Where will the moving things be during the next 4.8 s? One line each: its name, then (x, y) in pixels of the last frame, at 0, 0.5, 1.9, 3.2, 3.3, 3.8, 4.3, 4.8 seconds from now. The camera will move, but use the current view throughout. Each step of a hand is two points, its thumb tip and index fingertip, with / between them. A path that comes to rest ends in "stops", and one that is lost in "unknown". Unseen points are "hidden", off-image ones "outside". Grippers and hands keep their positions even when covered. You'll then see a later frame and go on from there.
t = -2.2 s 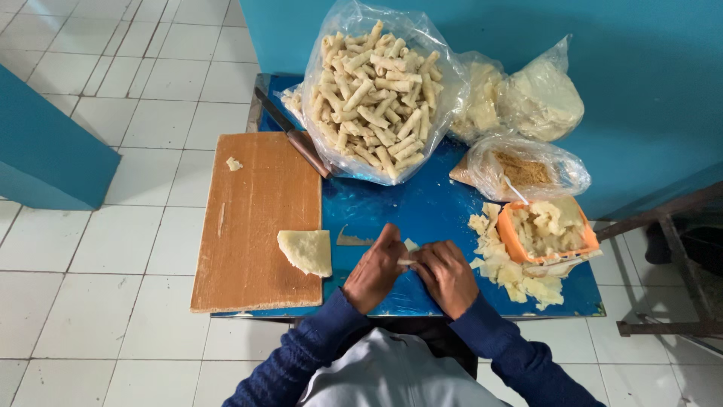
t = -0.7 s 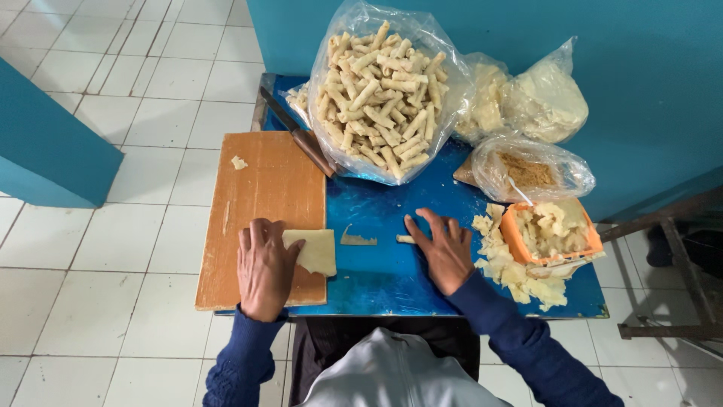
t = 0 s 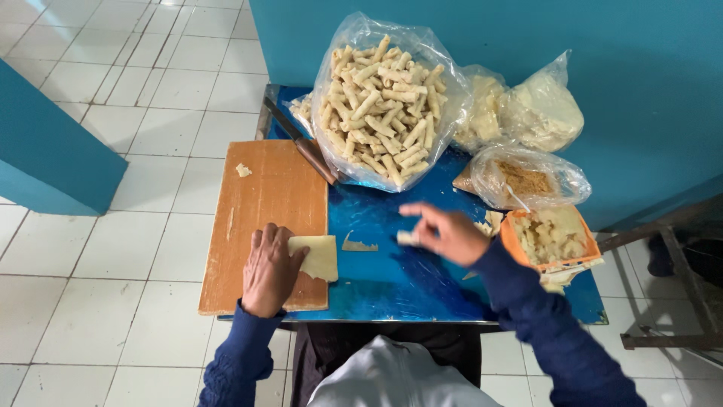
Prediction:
stack of pale yellow pastry wrappers: (314, 256) (362, 253) (389, 258) (399, 263) (408, 262) (404, 258) (384, 255) (402, 250)
torn pastry wrapper piece: hidden hidden (449, 208) (491, 260) hidden hidden hidden hidden
thin pastry wrapper sheet: hidden hidden hidden hidden hidden (423, 247) (411, 225) (417, 227)
left hand: (304, 252)/(291, 242) (348, 245)/(340, 240) (380, 252)/(376, 246) (392, 251)/(382, 252) (401, 253)/(391, 251) (397, 255)/(384, 248) (373, 258)/(367, 247) (395, 261)/(397, 246)
right hand: (416, 236)/(403, 210) (384, 253)/(383, 239) (455, 210)/(453, 207) (514, 252)/(498, 235) (462, 268)/(459, 247) (433, 249)/(425, 236) (413, 237)/(412, 227) (405, 264)/(410, 254)

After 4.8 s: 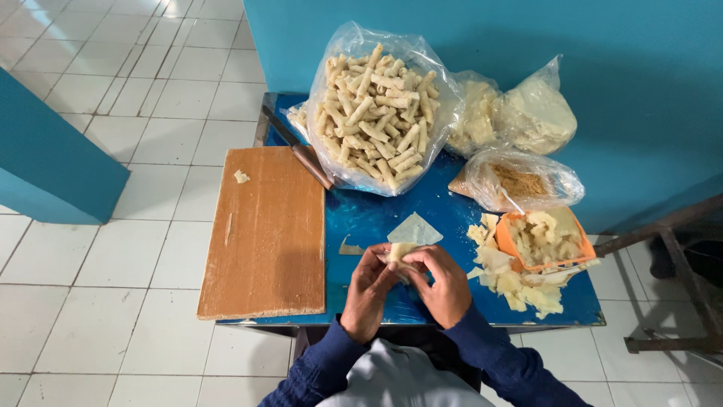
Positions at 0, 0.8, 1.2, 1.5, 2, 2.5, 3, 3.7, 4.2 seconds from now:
stack of pale yellow pastry wrappers: (400, 254) (396, 261) (395, 262) (395, 264) (398, 264) (395, 270) (387, 270) (387, 248) (398, 248)
thin pastry wrapper sheet: hidden hidden hidden hidden hidden (410, 267) (434, 244) (419, 238) hidden
left hand: (393, 265)/(395, 250) (397, 261)/(392, 253) (405, 267)/(394, 251) (401, 266)/(395, 250) (407, 276)/(401, 253) (392, 275)/(394, 249) (374, 258)/(378, 255) (363, 248)/(379, 238) (398, 256)/(397, 238)
right hand: (403, 268)/(408, 258) (411, 268)/(410, 263) (417, 266)/(412, 265) (419, 266)/(411, 264) (413, 269)/(413, 269) (426, 259)/(421, 263) (453, 230)/(448, 231) (422, 251)/(418, 235) (410, 254)/(410, 253)

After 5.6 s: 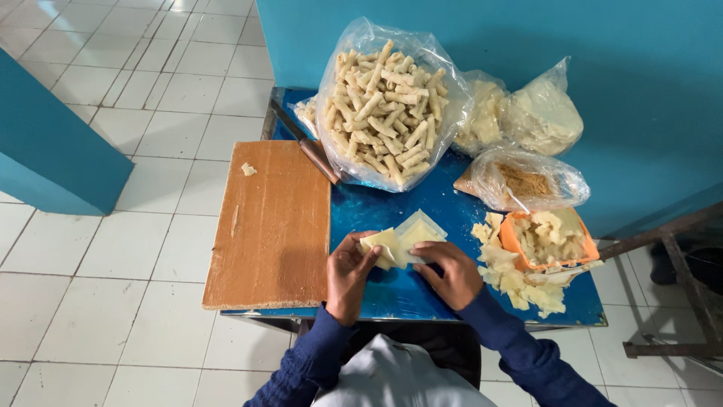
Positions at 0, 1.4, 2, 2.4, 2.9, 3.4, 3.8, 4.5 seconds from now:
stack of pale yellow pastry wrappers: (381, 248) (408, 250) (383, 257) (371, 251) (375, 252) (403, 249) (388, 256) (385, 245)
thin pastry wrapper sheet: hidden hidden (440, 236) (424, 236) (419, 247) (419, 247) (419, 248) hidden
thin pastry wrapper sheet: hidden hidden hidden hidden hidden hidden (445, 238) (417, 260)
left hand: (379, 249)/(377, 237) (409, 263)/(404, 243) (375, 258)/(373, 244) (363, 254)/(360, 240) (367, 253)/(365, 241) (397, 257)/(396, 238) (379, 254)/(383, 240) (381, 254)/(379, 228)
right hand: (417, 264)/(415, 249) (414, 264)/(420, 248) (457, 233)/(454, 232) (439, 246)/(435, 240) (425, 270)/(419, 261) (404, 267)/(412, 250) (448, 238)/(445, 233) (422, 279)/(423, 262)

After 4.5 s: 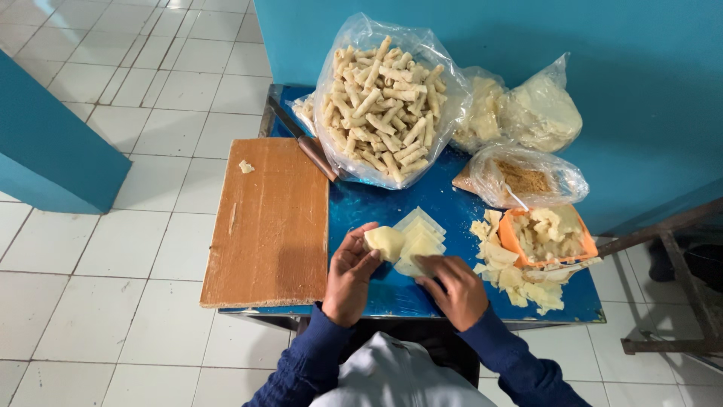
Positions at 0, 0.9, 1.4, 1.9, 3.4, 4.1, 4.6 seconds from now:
stack of pale yellow pastry wrappers: (384, 243) (399, 249) (376, 249) (374, 245) (405, 257) (385, 269) (398, 283)
thin pastry wrapper sheet: hidden hidden (439, 242) (420, 265) hidden hidden hidden
thin pastry wrapper sheet: hidden hidden hidden hidden hidden (438, 244) (426, 253)
left hand: (379, 252)/(378, 226) (406, 261)/(398, 239) (369, 248)/(368, 235) (361, 245)/(364, 231) (402, 255)/(401, 237) (388, 258)/(396, 244) (407, 265)/(402, 266)
right hand: (420, 276)/(422, 260) (419, 256)/(415, 255) (448, 246)/(444, 243) (427, 282)/(421, 275) (428, 250)/(419, 252) (459, 241)/(458, 242) (446, 248)/(441, 250)

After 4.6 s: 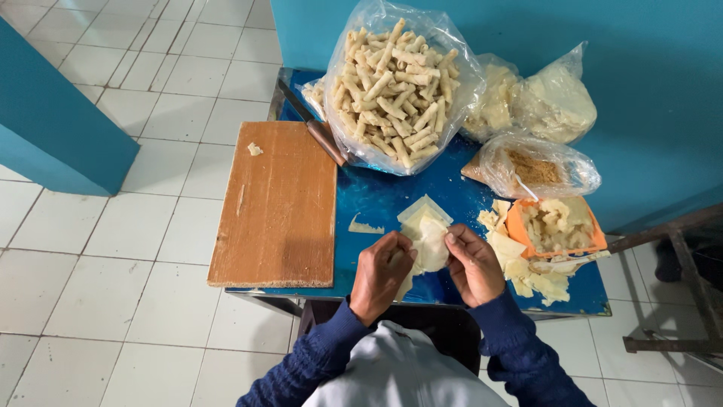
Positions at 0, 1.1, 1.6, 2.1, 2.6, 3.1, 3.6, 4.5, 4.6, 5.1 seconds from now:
stack of pale yellow pastry wrappers: (402, 271) (395, 269) (408, 263) (415, 251) (402, 248) (368, 234) (393, 238) (449, 249) (447, 253) (402, 278)
thin pastry wrapper sheet: (432, 243) (426, 264) (433, 263) hidden hidden hidden hidden hidden hidden hidden
thin pastry wrapper sheet: hidden hidden hidden hidden (434, 250) (423, 263) (426, 263) (426, 263) hidden hidden
left hand: (412, 254)/(406, 254) (402, 253)/(400, 251) (406, 242)/(415, 238) (405, 252)/(406, 219) (388, 254)/(383, 209) (357, 240)/(344, 199) (379, 249)/(371, 206) (391, 250)/(396, 215) (418, 265)/(415, 238) (410, 271)/(405, 266)
right hand: (451, 239)/(446, 240) (433, 270)/(430, 253) (488, 254)/(484, 234) (430, 250)/(426, 246) (453, 242)/(448, 238) (442, 265)/(436, 255) (517, 267)/(497, 239) (466, 247)/(453, 239) (462, 246)/(449, 237) (470, 239)/(457, 230)

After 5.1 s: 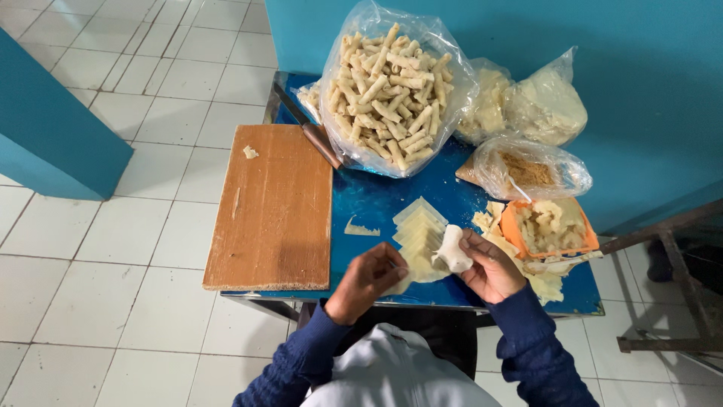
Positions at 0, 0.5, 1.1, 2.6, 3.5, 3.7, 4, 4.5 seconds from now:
stack of pale yellow pastry wrappers: (398, 280) (343, 250) (407, 283) hidden hidden hidden hidden hidden
thin pastry wrapper sheet: (452, 250) (421, 267) hidden hidden hidden hidden hidden hidden
left hand: (406, 273)/(401, 268) (350, 239)/(346, 237) (414, 269)/(413, 265) (416, 307)/(422, 274) (417, 307)/(422, 275) (417, 307)/(423, 275) (418, 310)/(424, 276) (421, 315)/(426, 277)
right hand: (465, 241)/(453, 232) (428, 283)/(421, 275) (429, 281)/(425, 268) (572, 211)/(549, 202) (563, 262)/(561, 244) (555, 261)/(560, 245) (565, 257)/(556, 233) (465, 275)/(424, 254)

